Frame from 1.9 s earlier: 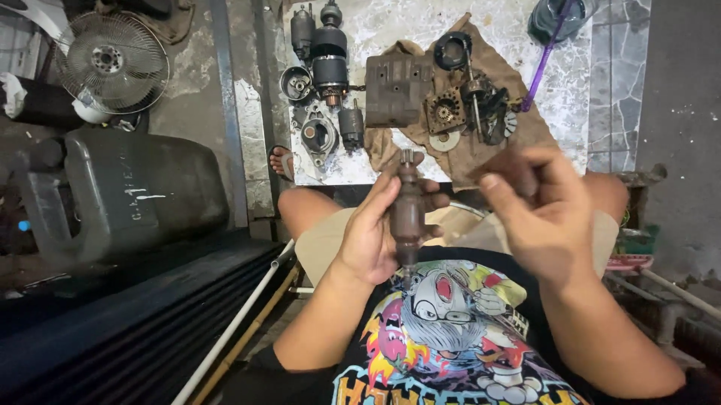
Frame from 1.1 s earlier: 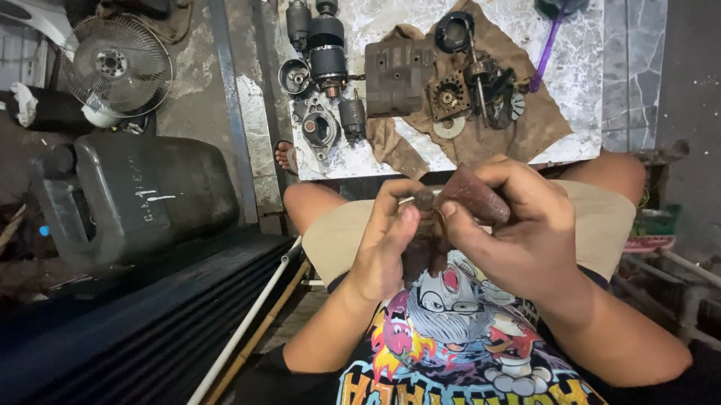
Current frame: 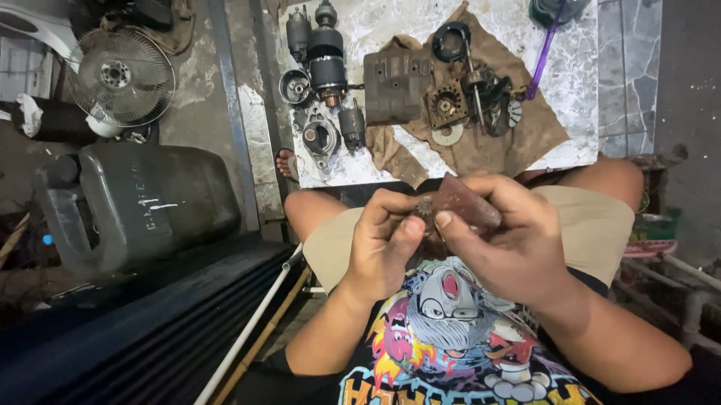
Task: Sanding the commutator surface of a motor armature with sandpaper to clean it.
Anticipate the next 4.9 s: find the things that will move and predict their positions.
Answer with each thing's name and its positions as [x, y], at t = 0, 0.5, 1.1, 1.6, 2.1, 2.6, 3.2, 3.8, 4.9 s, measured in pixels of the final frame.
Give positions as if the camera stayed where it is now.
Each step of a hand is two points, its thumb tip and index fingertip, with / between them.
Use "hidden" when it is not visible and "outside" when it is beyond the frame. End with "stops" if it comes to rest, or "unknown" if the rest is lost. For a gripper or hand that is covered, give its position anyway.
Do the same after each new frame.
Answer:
small rusty motor armature: [427, 225] [426, 219] [422, 216] [405, 199] [410, 219] [428, 222] stops
folded reddish-brown sandpaper: [464, 204] [472, 191] [466, 198] [507, 164] [498, 157] [494, 166] [501, 164] [493, 177] [491, 181]
left hand: [415, 227]/[416, 212] [419, 223]/[423, 203] [419, 222]/[423, 201] [388, 181]/[396, 144] [398, 194]/[417, 159] [435, 229]/[429, 174] [447, 242]/[431, 181] stops
right hand: [446, 222]/[451, 195] [450, 213]/[458, 184] [447, 215]/[451, 193] [492, 177]/[502, 160] [482, 175]/[492, 154] [476, 184]/[489, 163] [481, 180]/[492, 162] [472, 192]/[484, 170] [471, 197]/[481, 178]

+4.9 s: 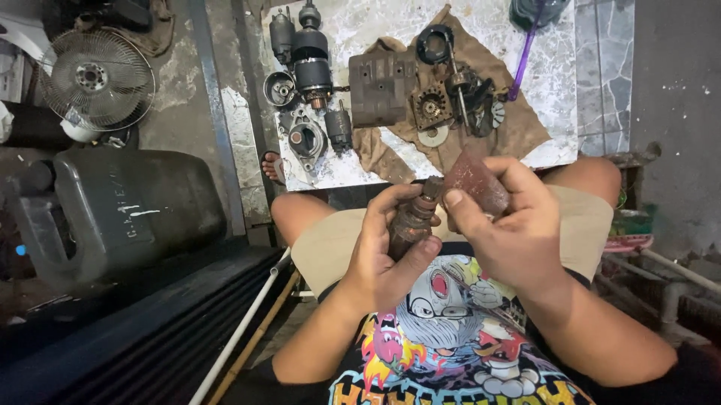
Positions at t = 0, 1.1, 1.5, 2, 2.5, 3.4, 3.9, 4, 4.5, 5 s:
small rusty motor armature: [412, 224] [412, 220] [419, 198] [416, 194] [435, 186] [430, 184] [435, 194] [432, 195] [431, 198] [419, 188]
folded reddish-brown sandpaper: [475, 182] [472, 176] [493, 185] [470, 185] [480, 159] [509, 165] [473, 174] [469, 172] [478, 174] [463, 170]
left hand: [433, 246]/[414, 187] [427, 237]/[410, 178] [411, 206]/[412, 166] [389, 183]/[420, 162] [407, 209]/[414, 179] [424, 194]/[406, 141] [437, 209]/[416, 158] [434, 212]/[413, 159] [422, 206]/[412, 156] [425, 201]/[401, 146]
right hand: [456, 199]/[466, 179] [456, 193]/[468, 168] [479, 199]/[514, 147] [447, 216]/[444, 175] [442, 223]/[456, 169] [493, 183]/[502, 157] [469, 184]/[468, 159] [476, 182]/[469, 154] [476, 182]/[471, 158] [468, 180]/[460, 156]

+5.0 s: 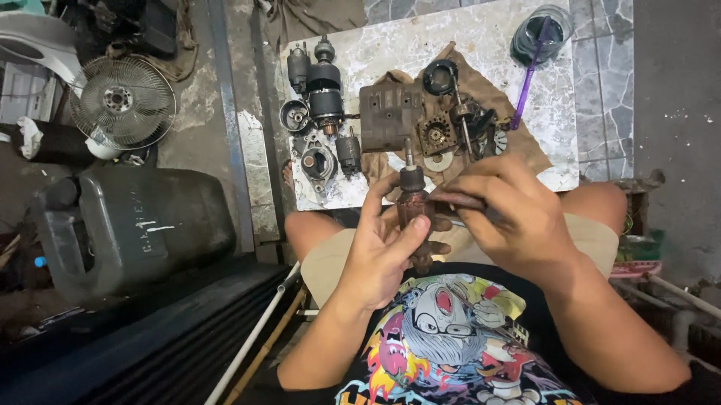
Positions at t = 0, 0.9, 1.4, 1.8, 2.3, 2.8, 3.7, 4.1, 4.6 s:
small rusty motor armature: [416, 214] [422, 220] [421, 219] [419, 210] [419, 218] [425, 228] [414, 223] [418, 231] [421, 235]
folded reddish-brown sandpaper: [456, 199] [448, 203] [449, 202] [483, 183] [477, 181] [457, 195] [476, 178] [469, 184] [454, 193]
left hand: [421, 227]/[400, 174] [421, 233]/[408, 181] [420, 233]/[406, 181] [413, 224]/[401, 172] [428, 241]/[411, 184] [434, 249]/[417, 190] [426, 243]/[403, 190] [433, 252]/[413, 198] [435, 258]/[422, 203]
right hand: [462, 208]/[453, 187] [461, 209]/[450, 187] [464, 209]/[449, 187] [472, 203]/[489, 163] [467, 196]/[479, 169] [466, 202]/[467, 183] [475, 193]/[492, 166] [459, 191]/[465, 172] [457, 197]/[460, 183]

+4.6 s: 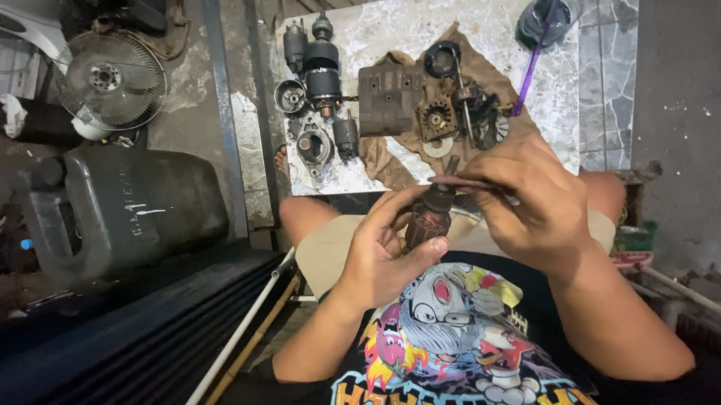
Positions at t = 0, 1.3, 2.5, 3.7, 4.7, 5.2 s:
small rusty motor armature: [427, 225] [415, 232] [432, 245] [425, 252] stops
folded reddish-brown sandpaper: [463, 182] [452, 184] [457, 199] [460, 206] [453, 199] [457, 204]
left hand: [440, 249]/[429, 192] [423, 226]/[423, 195] [436, 237]/[435, 208] [425, 230]/[434, 215] [424, 228]/[421, 212] [438, 240]/[428, 216]
right hand: [466, 187]/[470, 172] [441, 183]/[448, 170] [442, 196]/[449, 186] [446, 205]/[461, 194] [439, 198]/[455, 186] [440, 201]/[456, 191]

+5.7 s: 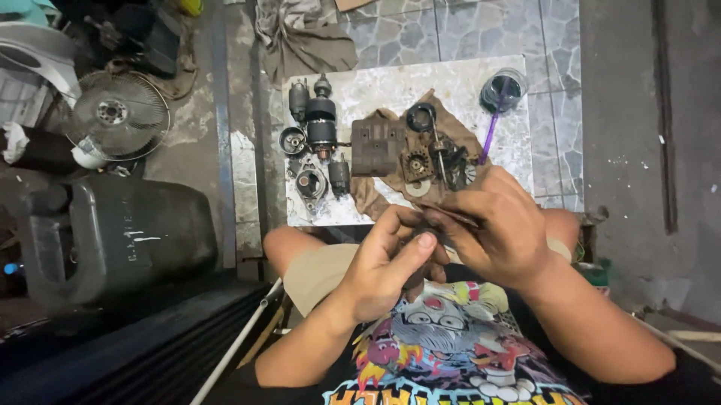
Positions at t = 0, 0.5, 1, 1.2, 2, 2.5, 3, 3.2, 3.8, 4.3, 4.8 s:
small rusty motor armature: [418, 256] [413, 253] [405, 245] [407, 244] [417, 247] [413, 244] [416, 251] [402, 243] [417, 246] [421, 244] [411, 232]
folded reddish-brown sandpaper: [448, 213] [448, 207] [492, 199] [495, 191] [466, 204] [460, 198] [445, 204] [481, 191] [454, 204] [457, 219] [479, 206]
left hand: [424, 235]/[428, 227] [418, 226]/[429, 221] [397, 208]/[417, 205] [402, 209]/[424, 203] [411, 221]/[420, 215] [413, 217]/[416, 197] [414, 222]/[422, 221] [388, 205]/[417, 206] [419, 223]/[436, 206] [421, 235]/[437, 214] [432, 243]/[429, 218]
right hand: [430, 208]/[439, 198] [429, 206]/[443, 203] [472, 203]/[466, 197] [472, 191]/[498, 178] [448, 204]/[466, 192] [444, 199]/[460, 188] [429, 206]/[445, 194] [465, 194]/[484, 181] [435, 203]/[455, 194] [438, 214]/[450, 209] [476, 209]/[484, 192]

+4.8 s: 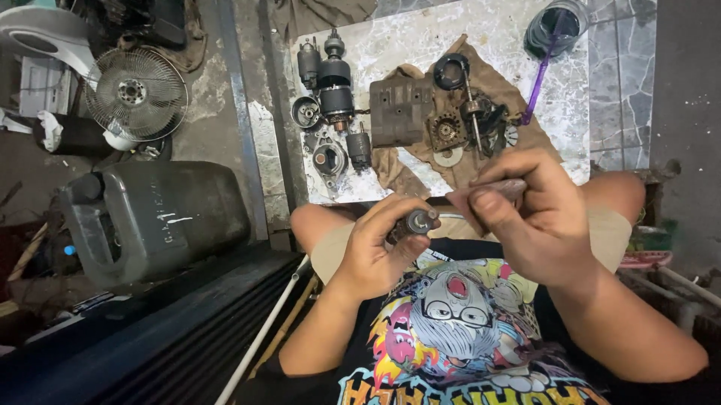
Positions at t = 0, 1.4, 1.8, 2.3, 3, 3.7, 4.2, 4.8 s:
small rusty motor armature: [410, 227] [410, 228] [415, 239] [411, 231] [420, 245] [407, 245] [402, 237] [405, 242]
folded reddish-brown sandpaper: [486, 198] [523, 180] [460, 213] [495, 190] [443, 183] [453, 193] [456, 184] [454, 186]
left hand: [433, 239]/[430, 211] [432, 244]/[430, 213] [433, 251]/[435, 212] [429, 243]/[433, 215] [420, 217]/[422, 204] [408, 215]/[412, 203] [399, 207]/[419, 195] [400, 208]/[430, 201]
right hand: [482, 201]/[492, 182] [521, 173]/[525, 164] [444, 221]/[451, 202] [485, 188]/[491, 177] [432, 188]/[437, 173] [443, 196]/[447, 181] [442, 191]/[453, 173] [444, 191]/[447, 174]

